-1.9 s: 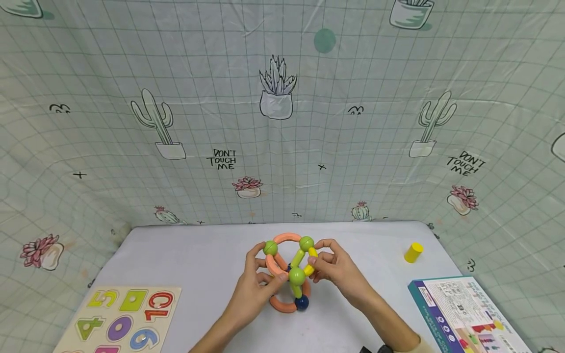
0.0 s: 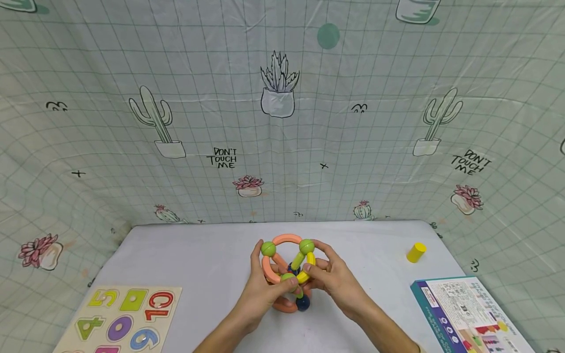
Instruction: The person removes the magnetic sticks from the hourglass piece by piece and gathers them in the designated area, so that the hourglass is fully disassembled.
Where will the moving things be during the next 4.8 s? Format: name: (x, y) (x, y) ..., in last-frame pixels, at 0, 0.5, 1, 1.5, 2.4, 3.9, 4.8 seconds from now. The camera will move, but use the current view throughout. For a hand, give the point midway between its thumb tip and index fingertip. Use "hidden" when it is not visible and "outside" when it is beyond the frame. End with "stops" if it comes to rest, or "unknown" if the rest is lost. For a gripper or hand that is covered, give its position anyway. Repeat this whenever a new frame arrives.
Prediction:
yellow curved magnetic stick: (310, 268) (310, 267) (310, 267) (312, 267) (314, 267) (320, 272) (322, 273)

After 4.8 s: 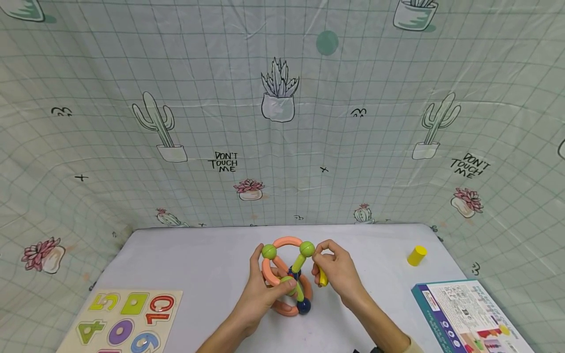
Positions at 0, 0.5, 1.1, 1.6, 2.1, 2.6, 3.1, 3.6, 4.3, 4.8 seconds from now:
yellow curved magnetic stick: (323, 277) (327, 275) (333, 277) stops
right hand: (316, 254) (321, 254) (322, 258) (324, 260) (329, 261) stops

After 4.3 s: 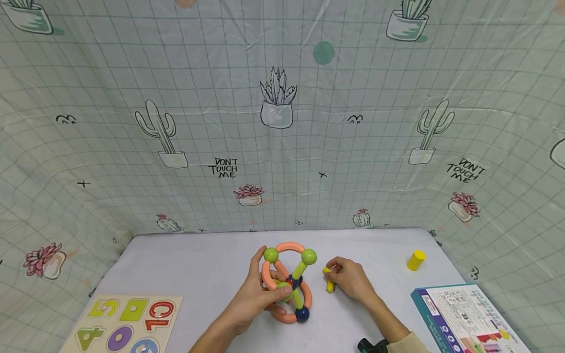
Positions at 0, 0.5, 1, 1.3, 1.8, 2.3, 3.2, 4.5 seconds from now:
left hand: (279, 262) (279, 263) (276, 263) (276, 263) (273, 258) (270, 252) (276, 251) (281, 248)
right hand: (327, 269) (328, 269) (324, 257) (316, 251) (303, 259) stops

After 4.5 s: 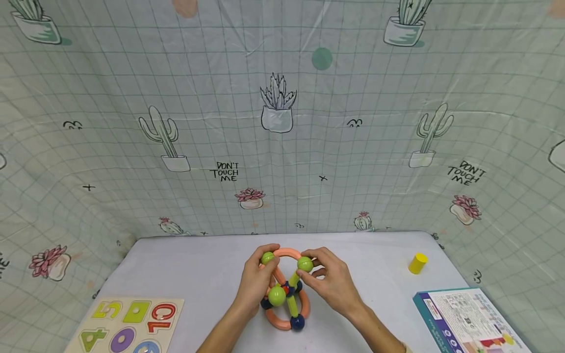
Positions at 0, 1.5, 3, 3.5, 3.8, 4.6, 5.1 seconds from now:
green magnetic ball: (305, 265) (305, 265) (309, 262) (314, 256) stops
right hand: (301, 262) (301, 264) (306, 259) (310, 253) (315, 252) stops

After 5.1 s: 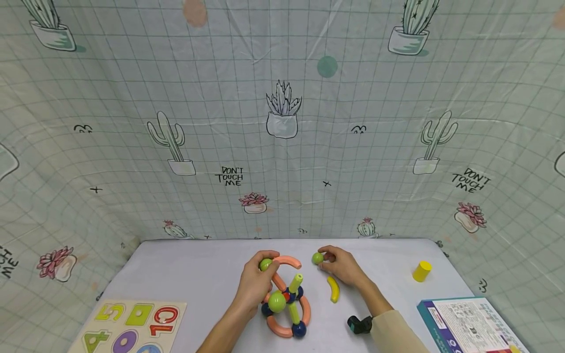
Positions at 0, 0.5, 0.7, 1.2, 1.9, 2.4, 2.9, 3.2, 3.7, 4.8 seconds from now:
right hand: (320, 257) (320, 257) (320, 257) (320, 256) (317, 243) (306, 271) (297, 289) (293, 287) stops

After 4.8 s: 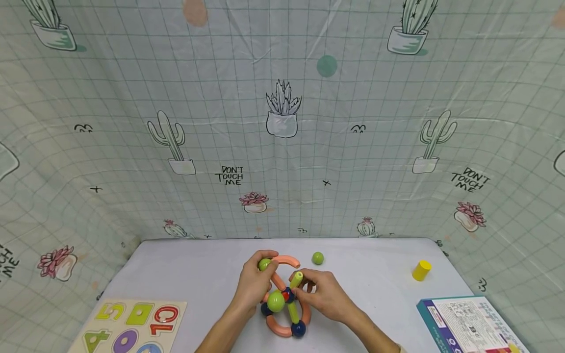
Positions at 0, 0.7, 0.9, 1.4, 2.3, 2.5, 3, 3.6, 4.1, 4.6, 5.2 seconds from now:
short light green magnetic stick: (297, 280) (300, 278) (301, 278) (303, 277) (319, 264) (325, 259) (336, 253) (345, 257) (350, 258) (347, 261) (347, 261)
right hand: (293, 285) (296, 283) (296, 283) (299, 282) (315, 267) (321, 259) (337, 249) (348, 261) stops

